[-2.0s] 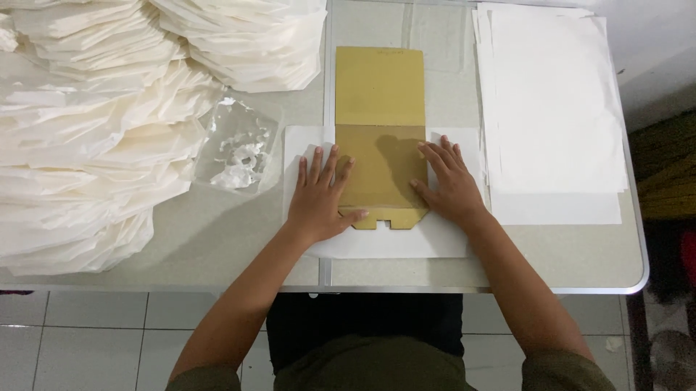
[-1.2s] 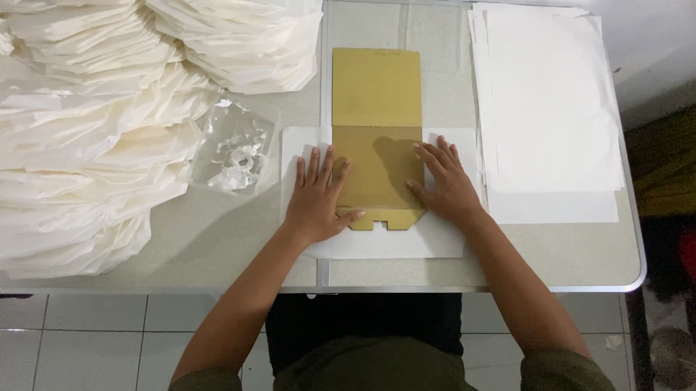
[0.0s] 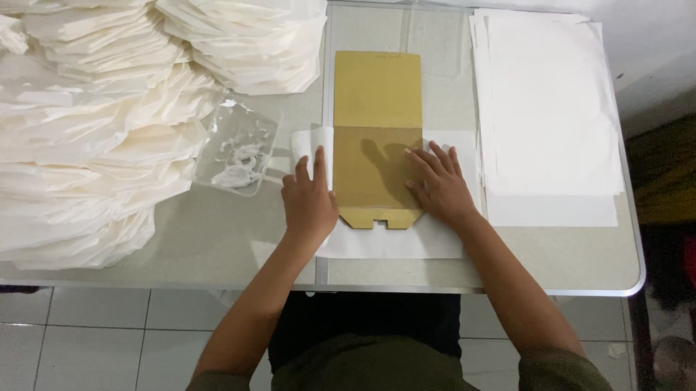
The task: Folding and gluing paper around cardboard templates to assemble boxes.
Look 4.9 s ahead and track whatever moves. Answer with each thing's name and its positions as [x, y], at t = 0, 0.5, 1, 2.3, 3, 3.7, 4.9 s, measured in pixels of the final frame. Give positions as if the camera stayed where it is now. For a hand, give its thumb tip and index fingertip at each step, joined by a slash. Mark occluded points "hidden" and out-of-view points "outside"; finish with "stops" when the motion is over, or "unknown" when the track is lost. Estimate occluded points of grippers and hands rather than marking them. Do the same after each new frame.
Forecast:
white paper sheet: [381, 197] [382, 195] [398, 196] stops
left hand: [330, 192]/[317, 152] [323, 191]/[285, 150] [371, 194]/[367, 142] [384, 205]/[395, 170] [384, 206]/[395, 175] [387, 198]/[388, 168] [358, 159]/[352, 130]
right hand: [408, 181]/[406, 153] [407, 181]/[405, 152] [410, 182]/[406, 152] [427, 184]/[404, 161] [431, 191]/[415, 147] [402, 213]/[392, 180] [391, 231]/[385, 200]

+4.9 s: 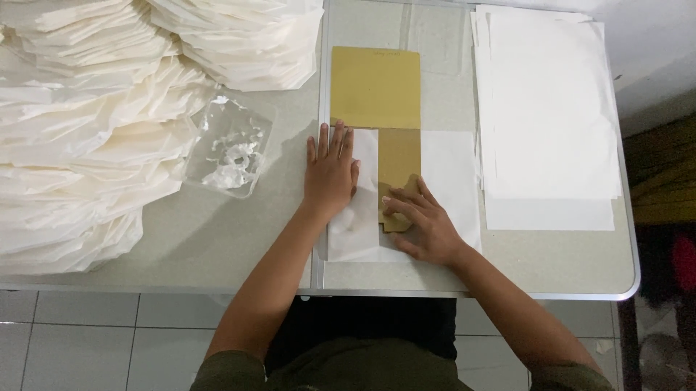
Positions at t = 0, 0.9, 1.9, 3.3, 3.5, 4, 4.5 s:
left hand: [355, 160]/[350, 129] [365, 163]/[341, 137] [368, 182]/[352, 150] [391, 309]/[388, 260] [388, 318]/[391, 270] [384, 302]/[399, 261] [382, 210]/[355, 171]
right hand: [389, 235]/[383, 204] [403, 197]/[395, 170] [374, 195]/[384, 152] [369, 200]/[367, 163] [370, 200]/[367, 162] [365, 218]/[368, 162] [369, 216]/[366, 164]

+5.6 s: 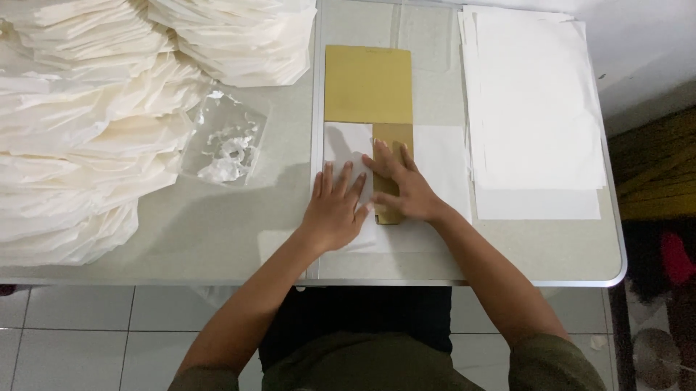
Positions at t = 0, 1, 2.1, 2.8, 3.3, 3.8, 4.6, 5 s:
left hand: [369, 205]/[363, 176] [361, 249]/[363, 175] [370, 201]/[366, 162] [369, 244]/[365, 164] [361, 256]/[365, 164] [352, 255]/[354, 165] [362, 256]/[366, 165] [363, 258]/[366, 166]
right hand: [364, 197]/[369, 145] [354, 247]/[357, 166] [361, 251]/[366, 164] [362, 253]/[365, 163] [362, 246]/[368, 157] [229, 221]/[211, 164] [370, 154]/[379, 126] [371, 152]/[374, 128]

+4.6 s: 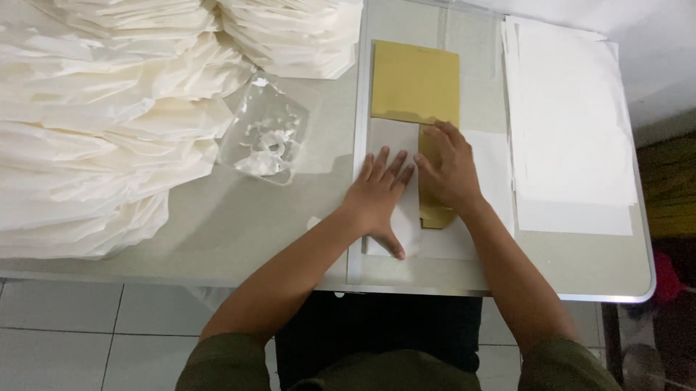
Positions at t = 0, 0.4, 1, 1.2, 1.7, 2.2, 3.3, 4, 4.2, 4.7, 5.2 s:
left hand: [409, 262]/[413, 166] [412, 264]/[413, 168] [413, 262]/[413, 168] [413, 263]/[413, 167] [412, 265]/[415, 172] [411, 263]/[412, 185] stops
right hand: [414, 156]/[424, 128] [412, 154]/[415, 130] [415, 156]/[413, 138] [419, 158]/[415, 144] [417, 165]/[414, 151] [418, 166]/[416, 160] [423, 163]/[414, 136] [420, 175]/[422, 138] [416, 177]/[413, 148] [420, 157]/[427, 122] [418, 151]/[423, 117]

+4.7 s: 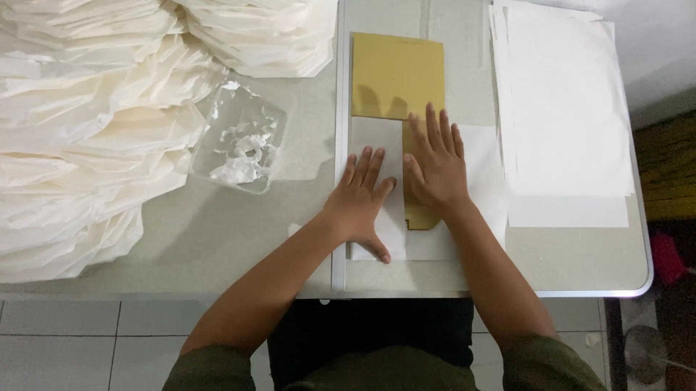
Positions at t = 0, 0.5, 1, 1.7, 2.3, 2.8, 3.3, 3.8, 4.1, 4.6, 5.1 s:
left hand: [394, 267]/[393, 184] [396, 267]/[393, 185] [395, 269]/[394, 185] [397, 267]/[393, 184] [395, 268]/[393, 184] [395, 270]/[392, 183] [394, 269]/[391, 184] [395, 269]/[393, 182] [395, 269]/[392, 184] [396, 266]/[390, 183] [388, 192]/[384, 156]
right hand: [403, 157]/[409, 120] [401, 150]/[405, 115] [397, 149]/[401, 117] [401, 146]/[409, 108] [406, 156]/[408, 122] [395, 150]/[398, 119] [395, 152]/[395, 122] [398, 173]/[394, 142] [407, 150]/[403, 117] [420, 236]/[404, 206] [309, 200]/[295, 164]

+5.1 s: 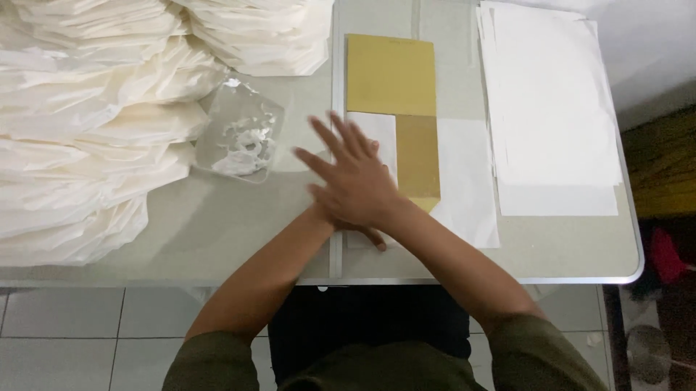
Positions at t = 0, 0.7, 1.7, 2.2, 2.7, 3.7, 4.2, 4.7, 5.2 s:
left hand: [385, 183]/[380, 149] [390, 181]/[379, 176] [388, 181]/[380, 175] [385, 176]/[379, 174] [384, 177]/[380, 174] [385, 203]/[386, 165] [386, 230]/[387, 166] [388, 236]/[388, 166] [388, 237]/[388, 166]
right hand: [308, 186]/[294, 152] [247, 188]/[240, 148] [243, 183]/[224, 161] [231, 176]/[217, 154] [244, 189]/[221, 154] [364, 164]/[334, 126] [416, 225]/[401, 194] [411, 228]/[396, 205] [411, 232]/[396, 216]

